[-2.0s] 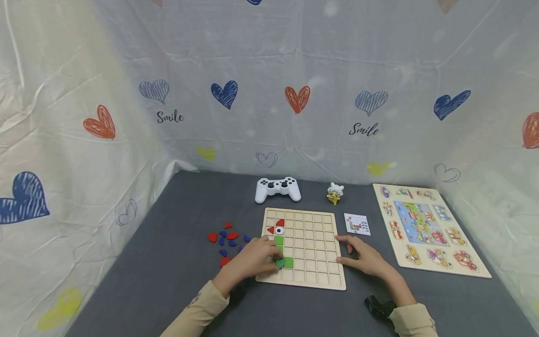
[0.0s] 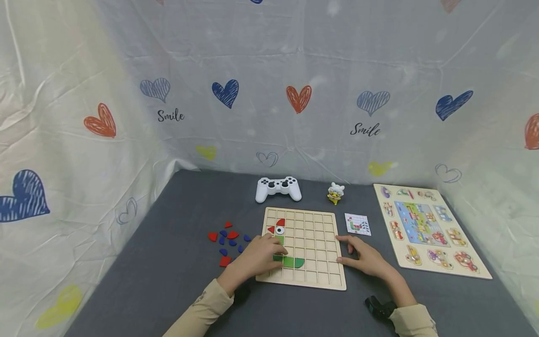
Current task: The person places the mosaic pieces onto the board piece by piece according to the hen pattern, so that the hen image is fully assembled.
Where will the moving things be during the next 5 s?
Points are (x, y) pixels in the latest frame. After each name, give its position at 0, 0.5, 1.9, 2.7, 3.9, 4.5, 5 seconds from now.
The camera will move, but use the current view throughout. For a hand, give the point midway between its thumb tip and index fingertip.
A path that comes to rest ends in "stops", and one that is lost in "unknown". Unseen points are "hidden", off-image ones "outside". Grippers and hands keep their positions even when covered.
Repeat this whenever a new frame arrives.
red triangle tile: (228, 225) (228, 225) (229, 225) (240, 228) (275, 258) (286, 273) (289, 277)
left hand: (284, 262) (261, 250) (226, 227) (238, 230) (273, 261) (285, 274) (287, 279)

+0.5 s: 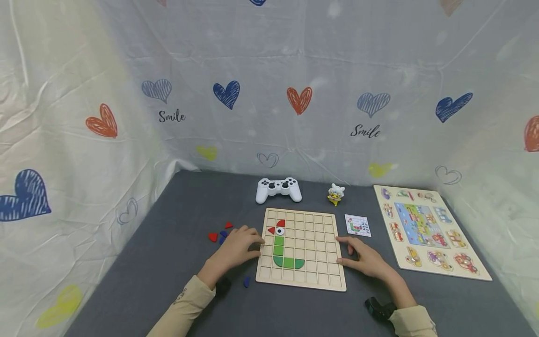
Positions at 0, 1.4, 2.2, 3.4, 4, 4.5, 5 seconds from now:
red triangle tile: (229, 226) (229, 226) (240, 228) (275, 259) (286, 273) (289, 278) (289, 277)
left hand: (261, 251) (226, 227) (239, 231) (273, 262) (285, 275) (287, 280) (282, 279)

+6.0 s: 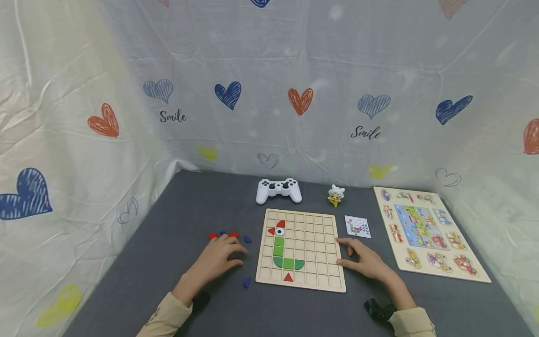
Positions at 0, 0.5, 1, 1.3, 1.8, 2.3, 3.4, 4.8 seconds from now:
red quarter-circle tile: (212, 237) (213, 237) (214, 238) (214, 238) (217, 238) (242, 242) (286, 250) (290, 252)
left hand: (243, 260) (221, 246) (214, 240) (214, 240) (218, 241) (244, 246) (287, 253) (271, 252)

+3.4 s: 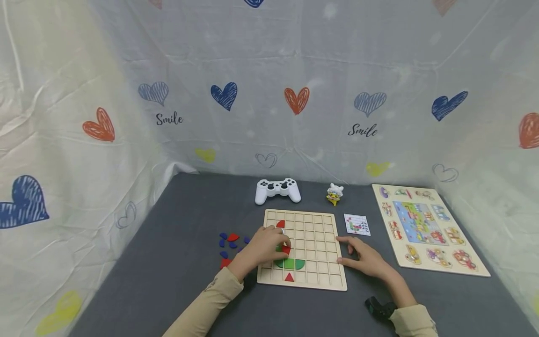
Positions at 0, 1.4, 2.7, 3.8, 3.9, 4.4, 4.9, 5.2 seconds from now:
red square tile: (225, 263) hidden (227, 264) (245, 259) (249, 258) (268, 258) (284, 253) (291, 251)
left hand: (288, 253) (272, 253) (227, 268) (245, 262) (249, 262) (268, 261) (284, 256) (292, 254)

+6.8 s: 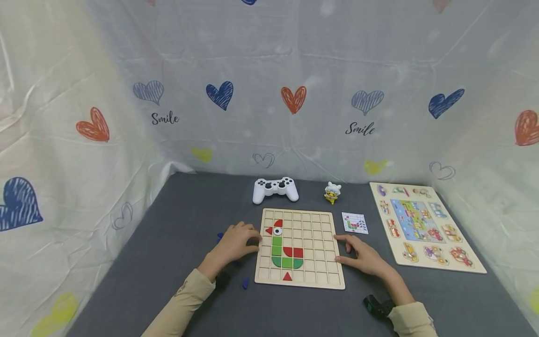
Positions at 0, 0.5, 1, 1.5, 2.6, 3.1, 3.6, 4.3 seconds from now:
red quarter-circle tile: (231, 237) (231, 237) (230, 237) (233, 234) (270, 242) (286, 245) (300, 248) (308, 252)
left hand: (259, 246) (237, 242) (229, 239) (232, 237) (270, 244) (286, 248) (300, 251) (310, 255)

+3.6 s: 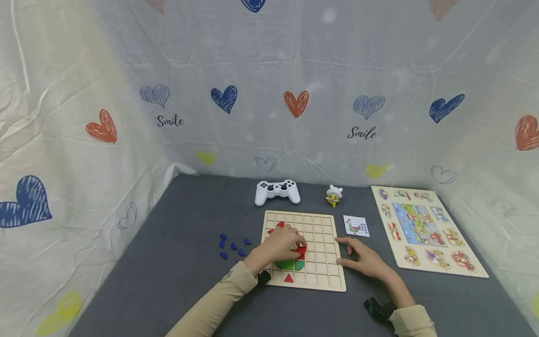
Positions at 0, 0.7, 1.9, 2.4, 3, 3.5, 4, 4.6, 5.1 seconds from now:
small blue semicircle tile: (223, 237) (223, 237) (223, 237) (223, 237) (223, 236) (224, 236) (225, 234) (230, 232) (249, 231)
left hand: (302, 252) (311, 257) (304, 255) (280, 248) (241, 242) (219, 240) (222, 238) (228, 234) (247, 234)

